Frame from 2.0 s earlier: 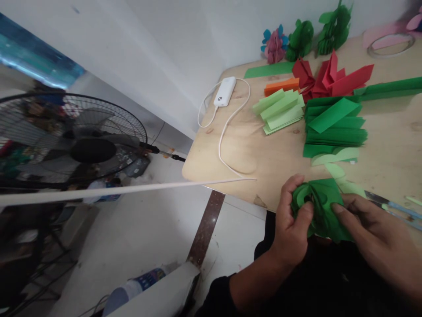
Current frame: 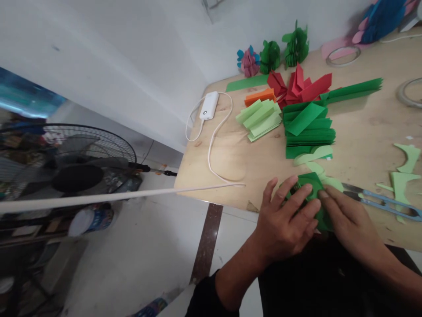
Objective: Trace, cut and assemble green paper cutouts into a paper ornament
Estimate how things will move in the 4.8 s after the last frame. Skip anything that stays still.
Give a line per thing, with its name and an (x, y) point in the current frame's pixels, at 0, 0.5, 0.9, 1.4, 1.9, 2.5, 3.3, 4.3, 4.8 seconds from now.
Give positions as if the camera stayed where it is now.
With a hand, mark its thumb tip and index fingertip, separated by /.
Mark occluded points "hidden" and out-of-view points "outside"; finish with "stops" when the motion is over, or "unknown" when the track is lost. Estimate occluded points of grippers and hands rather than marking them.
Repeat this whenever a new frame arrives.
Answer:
dark green paper cutout bundle: (311, 198) (308, 199) (307, 199) (305, 202) (302, 203) (303, 203) (307, 202) stops
left hand: (314, 223)/(318, 203) (310, 223)/(309, 204) (309, 224)/(306, 201) (290, 197)/(291, 182) (309, 182)/(308, 179) (309, 184)/(302, 184) (306, 185)/(302, 183) stops
right hand: (318, 194)/(308, 188) (316, 192)/(308, 190) (315, 192)/(307, 189) (315, 193)/(309, 194) (316, 193)/(306, 186) (316, 193)/(305, 188) (376, 200)/(367, 188) unknown

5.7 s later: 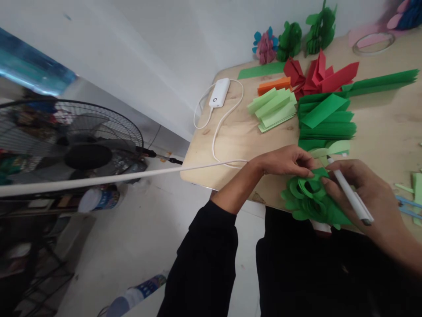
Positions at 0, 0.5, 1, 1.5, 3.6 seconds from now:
dark green paper cutout bundle: (313, 197) (311, 197) (312, 197) (315, 199) (326, 209)
white marker pen: (350, 191) (350, 194) (351, 196) (350, 198) (379, 251)
left hand: (319, 180)/(313, 178) (313, 170)/(313, 175) (294, 187)/(296, 188) (305, 196)/(310, 192) (328, 219)/(324, 222)
right hand: (323, 181)/(330, 172) (323, 181)/(331, 174) (322, 183)/(331, 175) (323, 184)/(331, 176) (343, 236)/(344, 235)

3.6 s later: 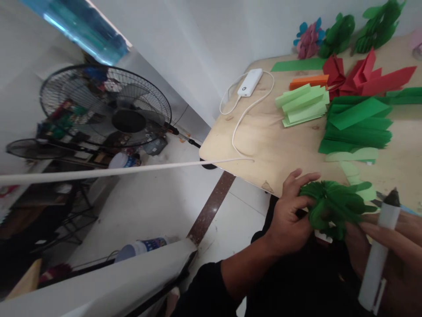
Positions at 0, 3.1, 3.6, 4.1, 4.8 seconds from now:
dark green paper cutout bundle: (335, 205) (334, 208) (334, 209) (330, 209) (322, 200)
white marker pen: (380, 251) (384, 236) (387, 235) (380, 229) (364, 217)
left hand: (334, 213)/(329, 217) (325, 201)/(335, 205) (328, 207)/(332, 212) (321, 203)/(326, 208) (314, 194)/(321, 200)
right hand: (346, 233)/(348, 232) (345, 206)/(355, 202) (345, 205)/(359, 197) (341, 201)/(356, 195) (332, 195)/(345, 190)

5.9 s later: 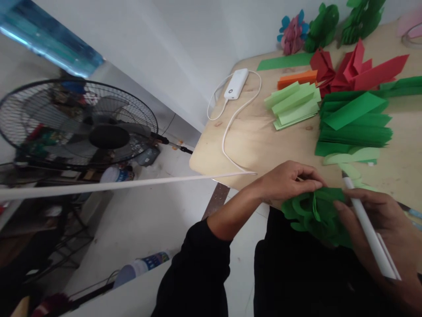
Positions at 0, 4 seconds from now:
white marker pen: (369, 229) (397, 233)
left hand: (323, 185)/(328, 191) (321, 186)/(318, 189)
right hand: (335, 206)/(347, 195) (369, 225)/(363, 201)

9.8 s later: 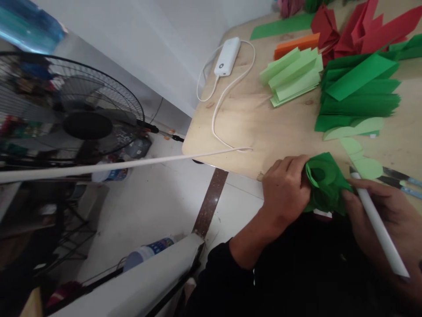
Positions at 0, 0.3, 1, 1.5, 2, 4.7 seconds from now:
dark green paper cutout bundle: (326, 183) (326, 184) (326, 185) (326, 184) (325, 186) (314, 187)
white marker pen: hidden (385, 226) (381, 227) (378, 229) (390, 232) (369, 228)

